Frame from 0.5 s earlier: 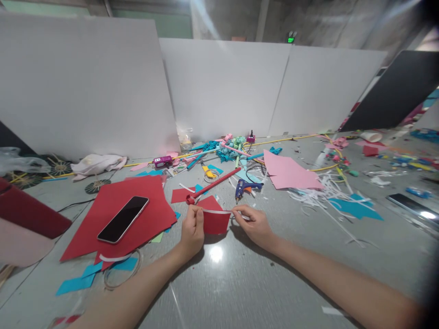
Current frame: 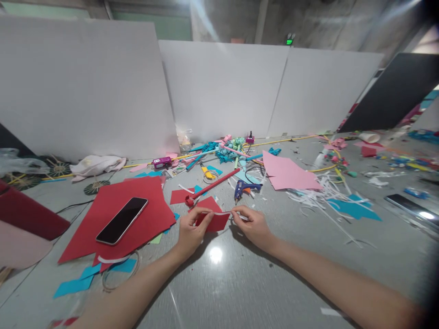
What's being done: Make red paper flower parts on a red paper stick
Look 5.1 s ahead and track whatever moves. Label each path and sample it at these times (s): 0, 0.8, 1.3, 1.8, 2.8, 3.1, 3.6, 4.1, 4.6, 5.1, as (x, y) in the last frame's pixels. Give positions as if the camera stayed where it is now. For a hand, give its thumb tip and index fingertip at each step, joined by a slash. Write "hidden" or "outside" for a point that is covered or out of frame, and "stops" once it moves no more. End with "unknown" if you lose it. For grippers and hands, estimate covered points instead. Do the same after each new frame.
small red paper rectangle with taped edge: (213, 221) (215, 228) (217, 234) (217, 237) (220, 239) (220, 242) (219, 245) (208, 229) stops
thin roll of white double-sided tape: (241, 217) (236, 227) (236, 230) (235, 229) (237, 230) (238, 231) (238, 230) (233, 242) (231, 243) (233, 246)
left hand: (212, 213)/(210, 215) (224, 230)/(219, 233) unknown
right hand: (234, 214)/(231, 215) (229, 227)/(224, 226) (230, 230)/(224, 229) (230, 230)/(223, 220) (231, 230)/(226, 228) (231, 231)/(226, 230) (233, 231)/(227, 229) (227, 249)/(221, 245) (229, 255)/(212, 242) (246, 200)/(239, 193)

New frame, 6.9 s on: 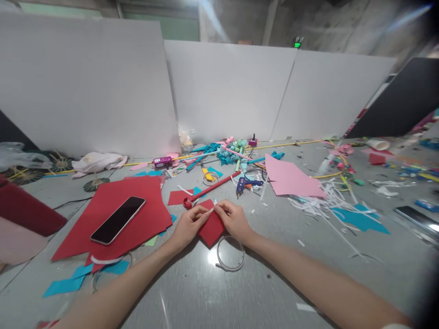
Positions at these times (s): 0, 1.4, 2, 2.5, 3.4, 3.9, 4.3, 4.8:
right hand: (216, 207)/(214, 213) (213, 212)/(211, 215) (218, 208)/(212, 209) (217, 209)/(210, 211) (212, 219)/(207, 218) stops

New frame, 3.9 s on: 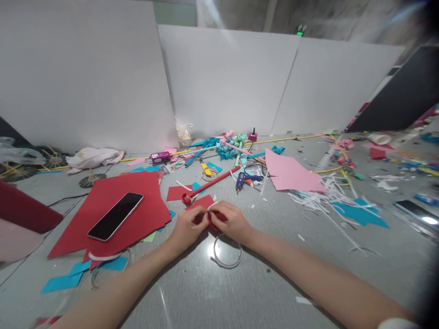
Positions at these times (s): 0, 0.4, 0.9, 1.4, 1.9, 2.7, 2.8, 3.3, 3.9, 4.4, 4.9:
small red paper rectangle with taped edge: (213, 220) (212, 220) (211, 221) (207, 218) (212, 217) (209, 216) (209, 216) (208, 214) (206, 195) stops
left hand: (207, 215)/(208, 220) (207, 211)/(207, 216) (207, 211)/(209, 213) (206, 206)/(205, 210) (205, 206)/(203, 212) (199, 202)/(194, 213) (198, 201)/(194, 212) (189, 195)/(191, 209) (185, 196)/(202, 210) (209, 210)/(207, 216) (210, 210)/(208, 219)
right hand: (211, 215)/(207, 214) (213, 211)/(209, 211) (212, 213)/(206, 212) (212, 215)/(201, 209) (212, 204)/(210, 205) (216, 202)/(214, 206) (218, 202)/(214, 206) (220, 199)/(218, 205) (219, 199)/(217, 203) (212, 206)/(214, 213) (212, 206)/(214, 216)

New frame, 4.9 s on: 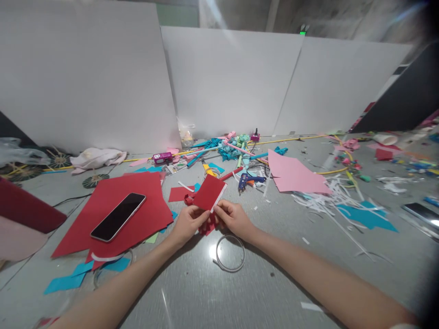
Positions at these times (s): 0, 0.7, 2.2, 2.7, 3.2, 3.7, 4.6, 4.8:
small red paper rectangle with taped edge: (209, 196) (202, 199) (206, 197) (208, 199) (213, 208) (215, 210) stops
left hand: (213, 211)/(210, 220) (214, 212)/(210, 223) (211, 211)/(207, 220) (208, 208)/(203, 216) (208, 211)/(204, 219) (209, 211)/(204, 221) (210, 209)/(210, 206) (209, 210)/(209, 205)
right hand: (215, 207)/(216, 217) (215, 211)/(214, 212) (217, 211)/(215, 214) (215, 212)/(213, 214) (211, 215)/(212, 209) (206, 222)/(211, 198) (207, 226)/(207, 200) (206, 225)/(206, 200)

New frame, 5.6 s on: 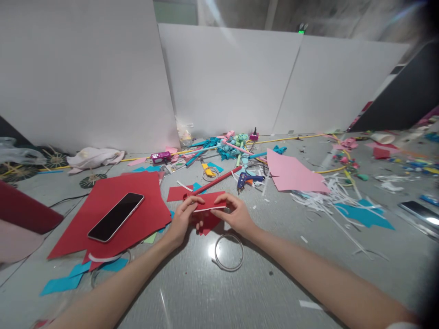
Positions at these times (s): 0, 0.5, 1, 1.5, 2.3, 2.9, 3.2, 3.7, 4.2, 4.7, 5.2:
small red paper rectangle with taped edge: (209, 203) (210, 202) (209, 205) (210, 206) (211, 209) (212, 210) (211, 212) (210, 211) (211, 213) (213, 211) (213, 209)
left hand: (197, 202)/(203, 203) (206, 206)/(203, 206) (205, 204)/(199, 192) (209, 207)/(203, 201) (210, 207)/(208, 207) (211, 208)/(209, 208) (212, 210)/(210, 210) (210, 209)/(208, 213) stops
right hand: (212, 212)/(216, 204) (217, 203)/(218, 206) (216, 206)/(214, 211) (217, 202)/(217, 200) (218, 200)/(221, 202) (220, 199)/(225, 198) (219, 200)/(224, 199) (215, 204)/(218, 200) (215, 203)/(219, 211) (215, 203)/(222, 214) (214, 205)/(221, 218)

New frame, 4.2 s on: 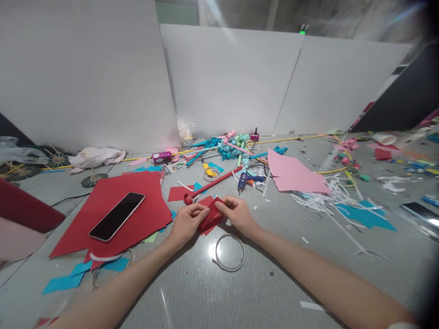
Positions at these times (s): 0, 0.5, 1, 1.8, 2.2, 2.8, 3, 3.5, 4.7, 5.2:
small red paper rectangle with taped edge: (211, 213) (214, 211) (214, 209) (211, 205) (211, 204) (209, 203) (213, 206) (216, 211) (210, 208) (211, 207)
right hand: (216, 203)/(220, 211) (216, 203)/(223, 214) (215, 205)/(221, 218) (212, 208)/(219, 220) (210, 211)/(218, 220) (210, 214)/(218, 221) (212, 208)/(218, 218) (220, 199)/(224, 207) (219, 201)/(218, 193) (219, 202)/(220, 194)

